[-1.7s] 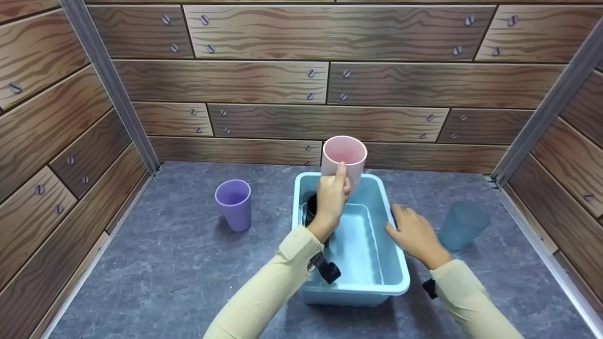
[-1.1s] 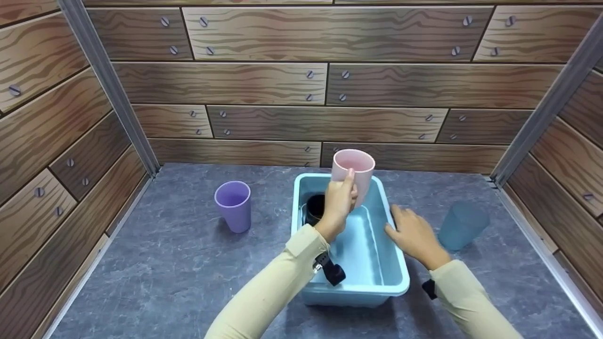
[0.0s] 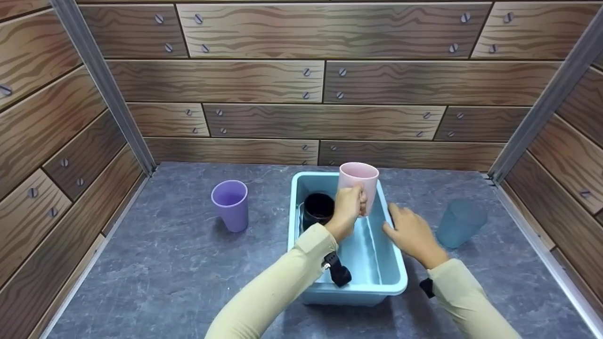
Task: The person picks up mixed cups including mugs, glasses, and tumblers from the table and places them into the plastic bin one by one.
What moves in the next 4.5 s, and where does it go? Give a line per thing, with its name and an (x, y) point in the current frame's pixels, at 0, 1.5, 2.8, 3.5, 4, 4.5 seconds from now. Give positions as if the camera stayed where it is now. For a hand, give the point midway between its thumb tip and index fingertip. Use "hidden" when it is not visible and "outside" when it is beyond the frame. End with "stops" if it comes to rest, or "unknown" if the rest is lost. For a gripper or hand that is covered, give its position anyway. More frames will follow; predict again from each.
pink mug: (358, 185) (355, 188) (356, 198) (356, 204) (355, 207) (354, 209)
left hand: (368, 199) (367, 201) (369, 210) (369, 215) unknown

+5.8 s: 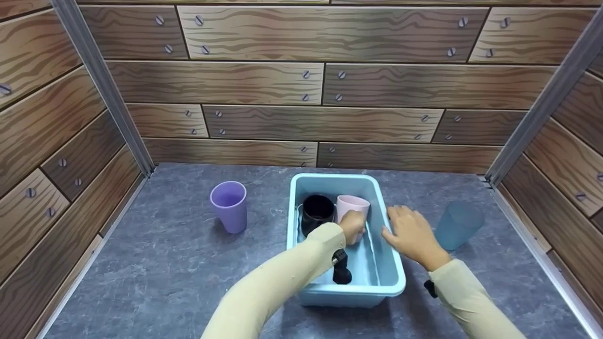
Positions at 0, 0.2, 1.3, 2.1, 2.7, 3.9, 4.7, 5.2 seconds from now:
left hand: (368, 221) (368, 225) (369, 228) (368, 230) (364, 230) (365, 224) (351, 213) (322, 203)

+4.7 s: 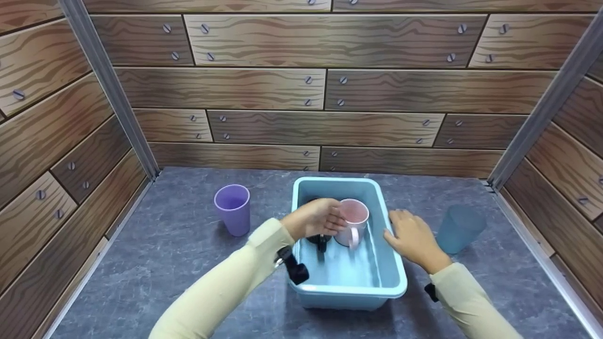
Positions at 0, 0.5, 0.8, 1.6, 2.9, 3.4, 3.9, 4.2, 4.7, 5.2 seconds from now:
left hand: (353, 216) (324, 205) (309, 204) (308, 213) (304, 225) stops
right hand: (391, 227) (392, 229) (392, 229) (393, 229) (392, 228) (392, 229) (391, 230) (392, 228) (408, 217) (427, 206)

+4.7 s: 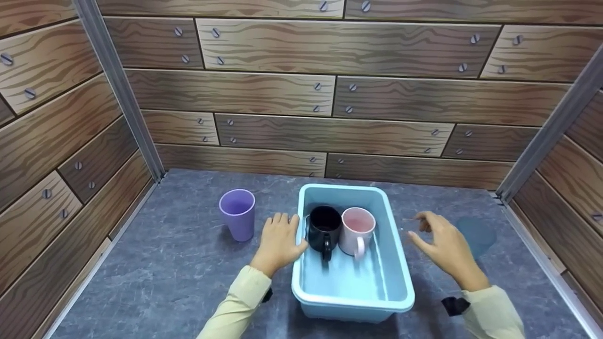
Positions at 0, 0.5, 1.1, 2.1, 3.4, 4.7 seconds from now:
right hand: (416, 229) (436, 218) (459, 211) (488, 208) (487, 222) (480, 235)

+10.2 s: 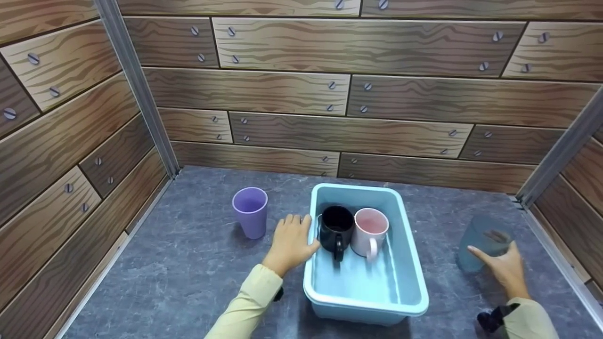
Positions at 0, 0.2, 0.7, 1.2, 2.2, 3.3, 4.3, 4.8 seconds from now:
translucent teal tumbler: (485, 242) (484, 239) (480, 232) (476, 227) (461, 210) (420, 199) (378, 204) (367, 207)
right hand: (485, 241) (482, 238) (479, 231) (474, 225) (460, 210) (420, 201) (380, 204) (369, 209)

